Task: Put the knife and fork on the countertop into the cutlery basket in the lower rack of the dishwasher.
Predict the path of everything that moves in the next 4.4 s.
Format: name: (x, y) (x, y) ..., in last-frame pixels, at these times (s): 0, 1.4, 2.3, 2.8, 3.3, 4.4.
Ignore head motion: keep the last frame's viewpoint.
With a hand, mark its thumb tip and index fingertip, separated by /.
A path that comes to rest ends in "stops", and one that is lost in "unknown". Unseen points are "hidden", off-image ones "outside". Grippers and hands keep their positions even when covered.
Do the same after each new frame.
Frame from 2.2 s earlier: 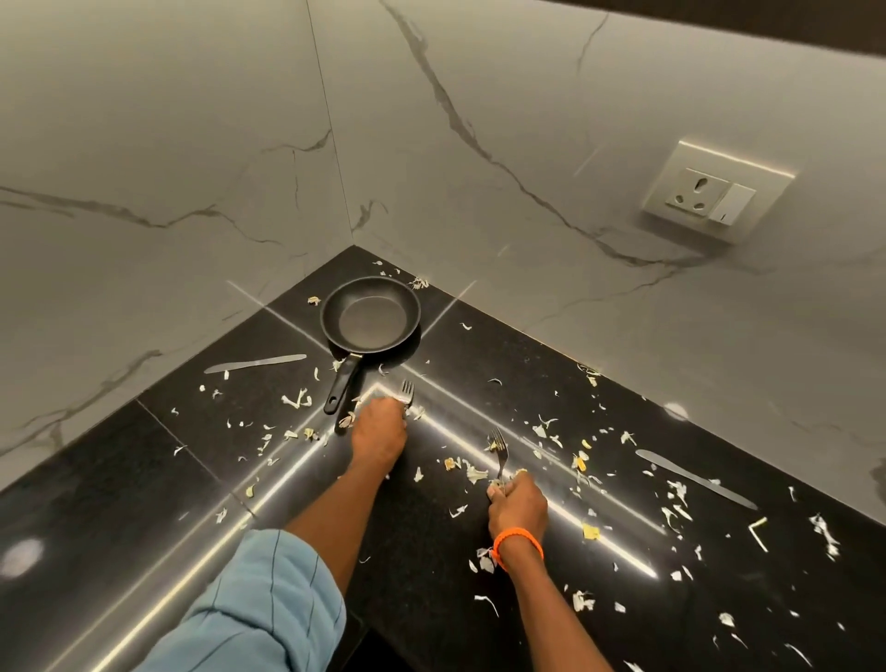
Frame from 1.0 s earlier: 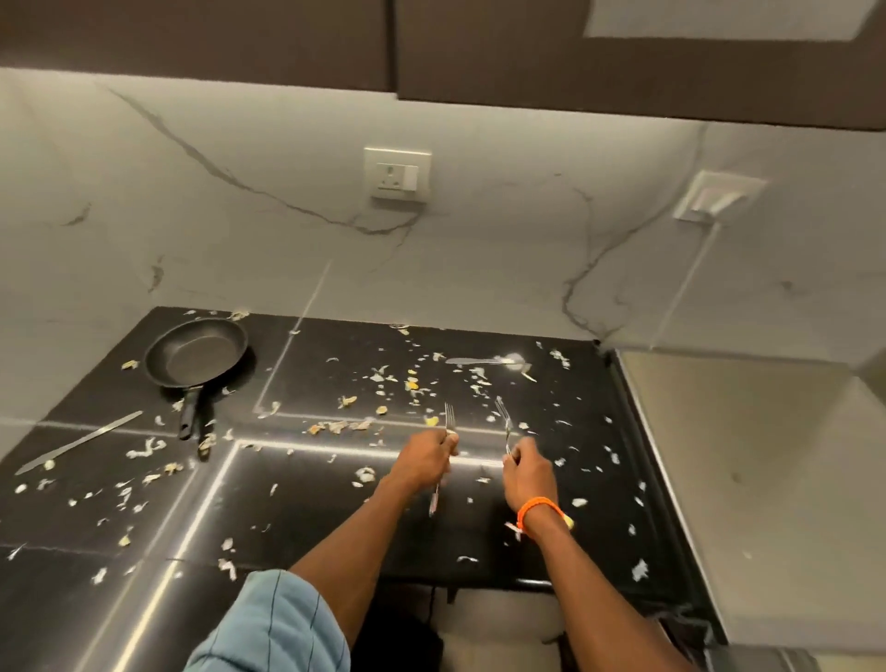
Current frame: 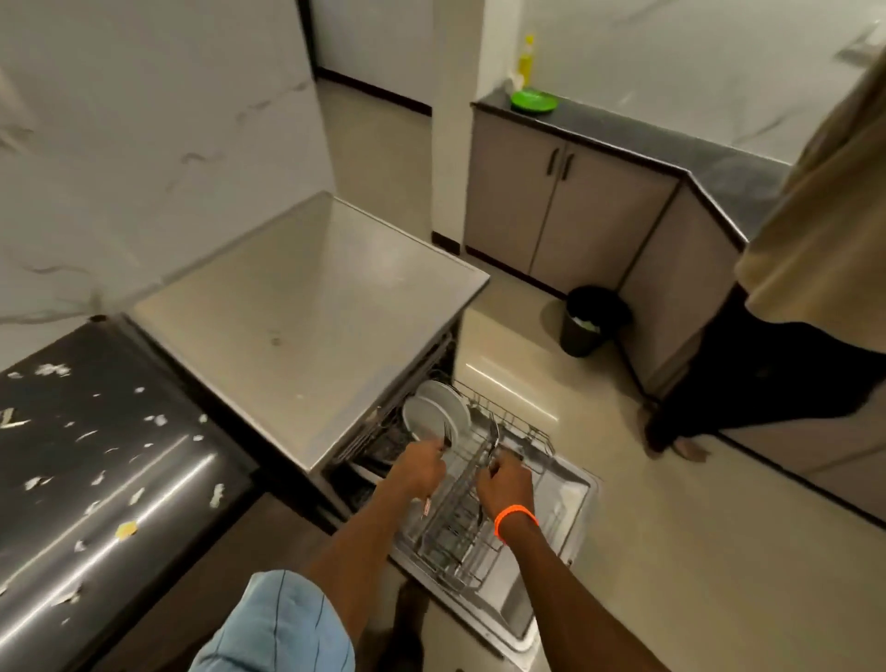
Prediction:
steel fork: (435, 478) (486, 466) hidden hidden hidden hidden
left hand: (435, 465)/(438, 467) (485, 472)/(485, 476) (482, 477)/(481, 478) (475, 467)/(479, 471) (448, 435)/(446, 442) outside
right hand: (485, 472)/(491, 479) (492, 476)/(496, 480) (495, 487)/(492, 481) (503, 470)/(500, 462) (468, 427)/(461, 418) outside

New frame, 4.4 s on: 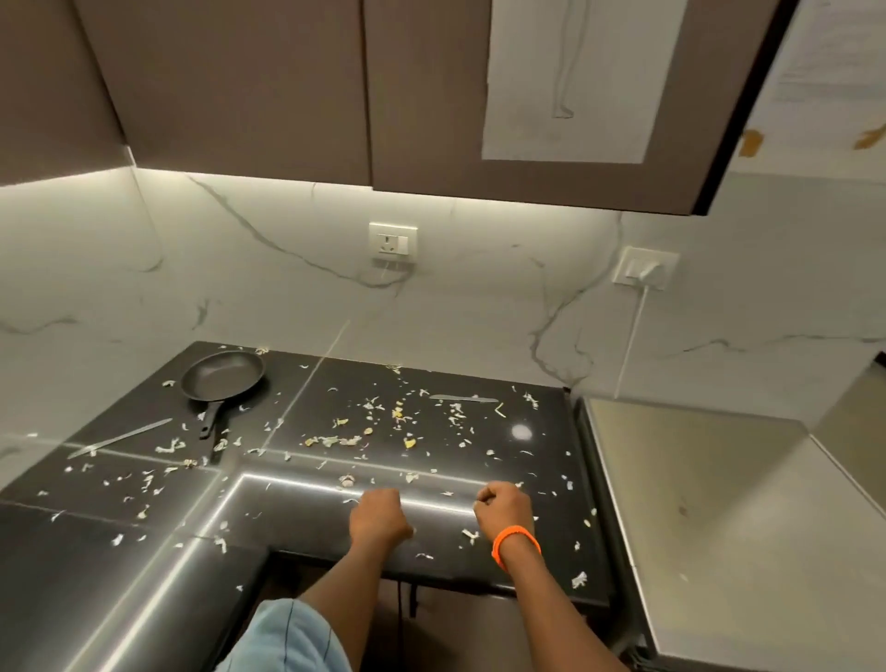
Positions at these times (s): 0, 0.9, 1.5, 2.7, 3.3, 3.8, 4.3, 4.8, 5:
steel table knife: (464, 399) (464, 399) (453, 404) hidden (313, 438) (314, 431) (349, 414) (428, 393) (461, 432)
steel table knife: (120, 438) (120, 438) (120, 438) (120, 438) (134, 450) (155, 447) (216, 407) (349, 380) (392, 385)
left hand: (415, 529)/(399, 512) (359, 483)/(334, 466) (353, 459)/(335, 448) (121, 449)/(124, 449) (125, 455)/(116, 454) (144, 452)/(143, 457) (218, 407)/(221, 406) (345, 373)/(350, 371) (398, 379)/(393, 376)
right hand: (486, 513)/(477, 514) (428, 446)/(427, 442) (439, 398)/(438, 402) (318, 443)/(311, 444) (316, 440)/(309, 440) (316, 433)/(310, 430) (350, 416)/(347, 417) (423, 397)/(421, 395) (451, 407)/(448, 411)

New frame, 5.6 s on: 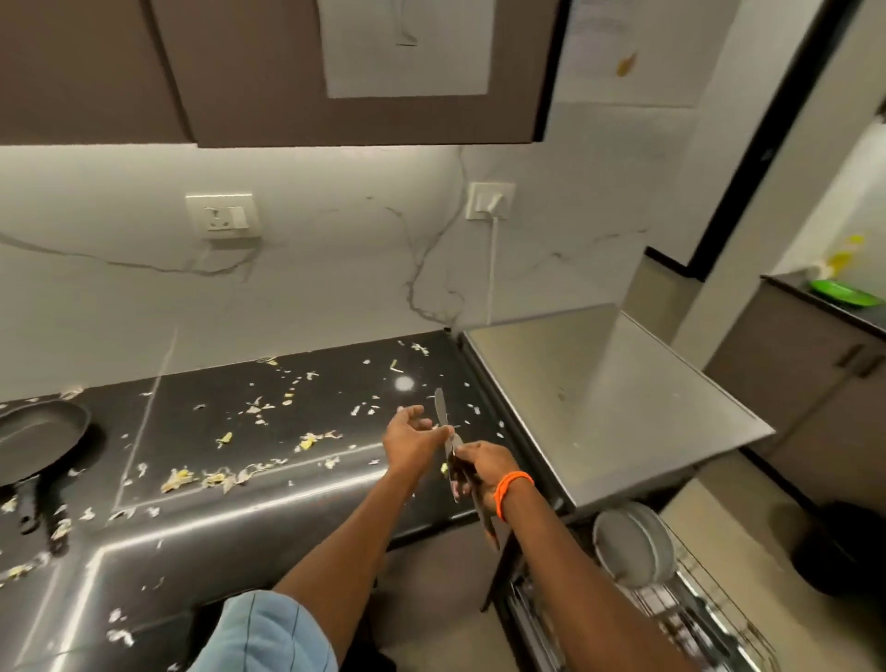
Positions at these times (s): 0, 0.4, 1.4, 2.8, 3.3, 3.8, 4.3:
steel table knife: (473, 495) (608, 550) outside outside outside hidden hidden
steel table knife: (447, 442) (581, 507) (651, 624) (636, 655) (640, 660) hidden hidden
left hand: (452, 432)/(428, 417) (588, 488)/(587, 489) (650, 618)/(646, 619) (627, 665)/(626, 663) (631, 662)/(629, 663) (632, 669)/(630, 668) outside
right hand: (453, 453)/(453, 463) (580, 501)/(588, 509) outside outside outside outside outside

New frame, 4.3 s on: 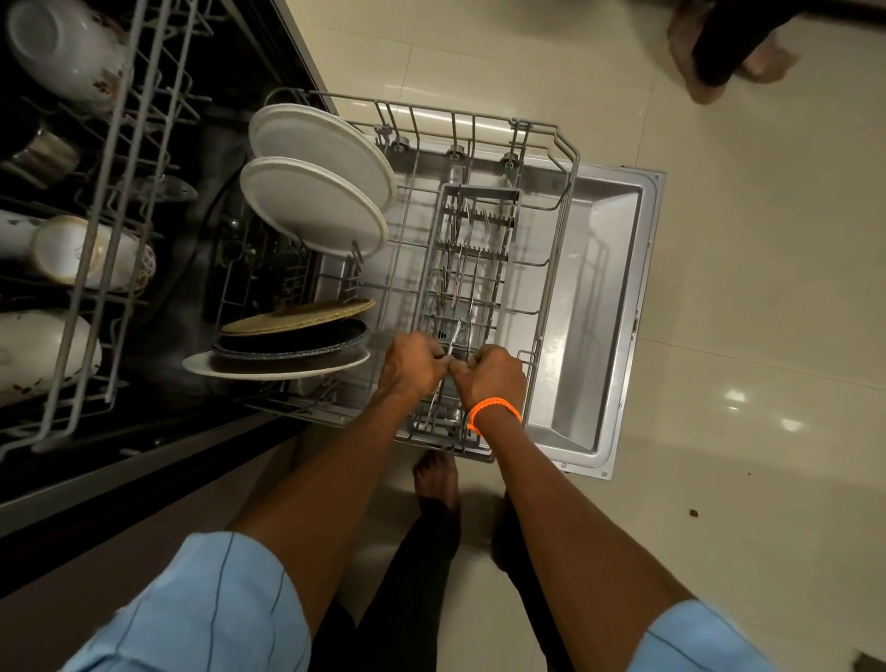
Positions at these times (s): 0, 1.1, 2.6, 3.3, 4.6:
left hand: (448, 359)/(442, 371) (439, 357)/(437, 368) (433, 379)/(429, 358) (433, 381)/(429, 362) (427, 384)/(428, 365)
right hand: (453, 360)/(466, 371) (459, 366)/(460, 371) (452, 388)/(459, 358) (451, 395)/(459, 368) (437, 392)/(453, 379)

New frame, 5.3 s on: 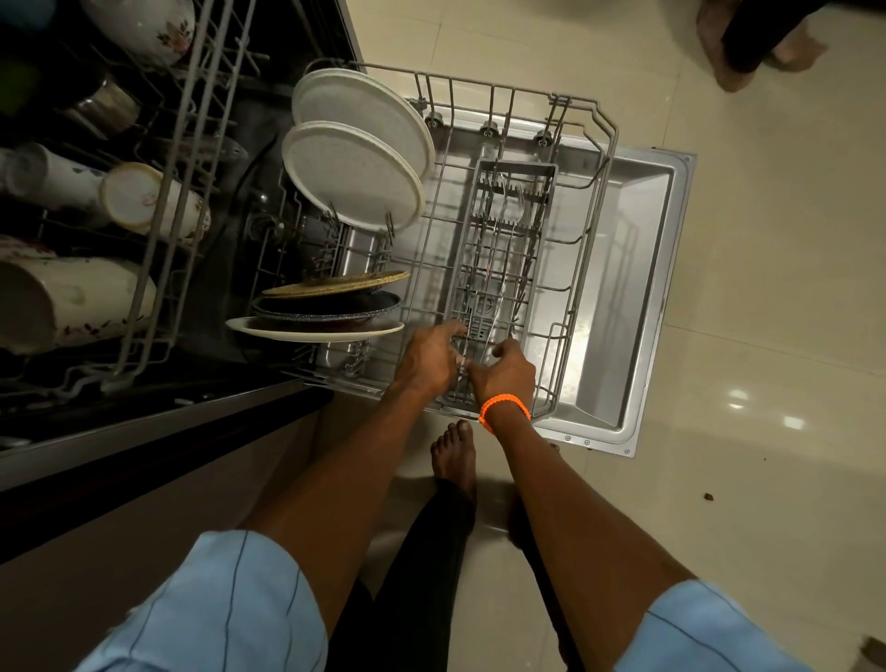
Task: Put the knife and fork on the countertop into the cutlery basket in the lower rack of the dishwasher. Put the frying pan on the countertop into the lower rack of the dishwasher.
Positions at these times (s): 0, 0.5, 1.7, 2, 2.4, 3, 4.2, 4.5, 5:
left hand: (450, 349)/(462, 328) (427, 344)/(441, 349) unknown
right hand: (467, 362)/(489, 352) (502, 359)/(515, 353) unknown

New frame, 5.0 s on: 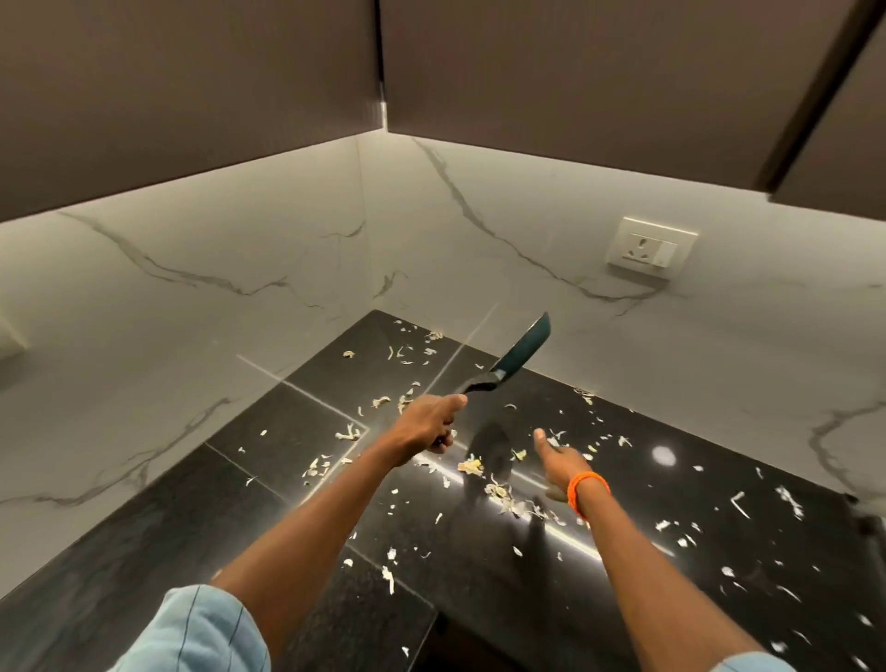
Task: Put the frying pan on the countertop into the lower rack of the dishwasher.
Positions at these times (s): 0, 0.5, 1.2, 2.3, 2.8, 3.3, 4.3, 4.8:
teal frying pan with black handle: (519, 351) (799, 477) outside hidden hidden outside outside outside
left hand: (462, 400)/(453, 418) (649, 487)/(617, 499) outside unknown
right hand: (537, 420)/(547, 456) outside/(803, 477) outside unknown

